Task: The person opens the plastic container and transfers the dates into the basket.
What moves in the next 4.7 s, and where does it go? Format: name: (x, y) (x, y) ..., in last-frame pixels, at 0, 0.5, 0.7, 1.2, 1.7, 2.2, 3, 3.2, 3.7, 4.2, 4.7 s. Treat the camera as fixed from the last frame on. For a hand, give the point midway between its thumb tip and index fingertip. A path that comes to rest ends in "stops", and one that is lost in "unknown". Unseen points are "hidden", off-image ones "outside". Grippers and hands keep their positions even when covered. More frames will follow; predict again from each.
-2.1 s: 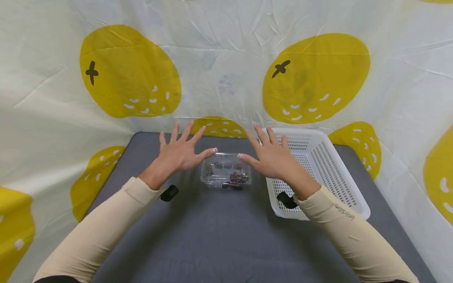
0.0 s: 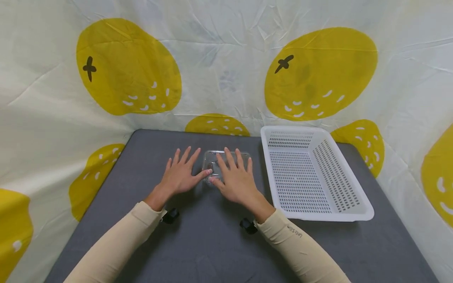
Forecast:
left hand: (208, 160) (208, 160) (206, 158) (205, 162) (203, 170) (205, 177) (208, 180) (208, 180) (209, 181) (210, 183) (214, 181)

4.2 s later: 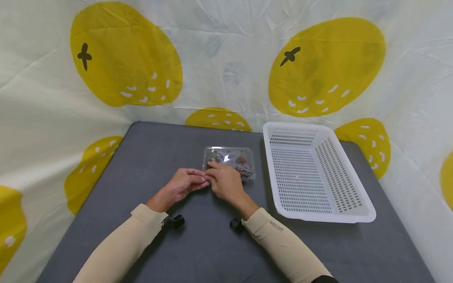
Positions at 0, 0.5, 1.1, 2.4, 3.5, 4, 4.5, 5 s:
clear plastic clamshell container: (229, 164) (231, 162) (229, 161) (222, 159) (221, 159) stops
left hand: (210, 179) (213, 178) (211, 172) (205, 169) (203, 170) (200, 172) stops
right hand: (209, 175) (216, 168) (212, 165) (230, 158) (243, 148) (247, 136) (250, 138) (250, 143)

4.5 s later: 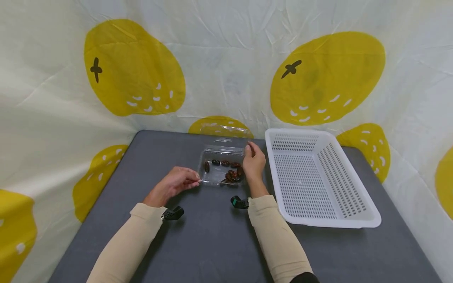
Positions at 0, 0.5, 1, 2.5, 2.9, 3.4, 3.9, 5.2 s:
right hand: (253, 143) (253, 149) (252, 154) (249, 152) (242, 153) (228, 157) (217, 164) (212, 167)

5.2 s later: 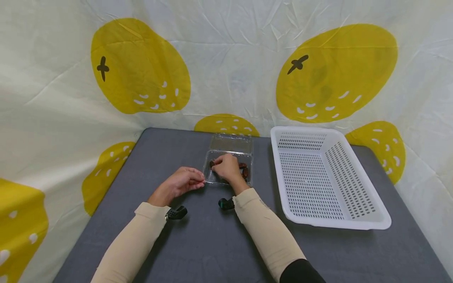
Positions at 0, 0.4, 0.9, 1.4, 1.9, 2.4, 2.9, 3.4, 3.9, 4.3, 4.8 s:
dark brown date: (212, 164) (213, 162) (214, 151) (220, 143) (230, 136) (244, 131) (260, 130) (270, 132) (278, 133) (283, 136) (284, 140)
right hand: (217, 165) (218, 164) (220, 154) (226, 146) (236, 139) (251, 134) (267, 133) (277, 134) (285, 135) (290, 138) (292, 142)

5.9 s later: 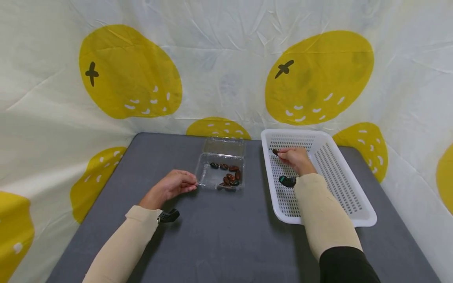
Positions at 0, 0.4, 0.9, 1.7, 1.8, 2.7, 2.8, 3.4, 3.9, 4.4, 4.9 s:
right hand: (283, 153) (282, 154) (283, 156) (282, 156) (282, 154) (268, 131) (264, 130) (236, 138) (222, 149) (219, 156) (218, 160)

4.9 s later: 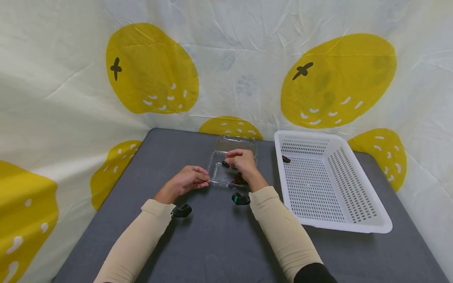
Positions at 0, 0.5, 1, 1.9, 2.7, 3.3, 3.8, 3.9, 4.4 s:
dark brown date: (225, 164) (225, 163) (224, 166) (221, 169) (219, 164) (222, 156) (231, 149) (232, 148) (247, 143)
right hand: (230, 158) (231, 163) (230, 164) (225, 169) (224, 166) (228, 157) (236, 150) (239, 150) (254, 144)

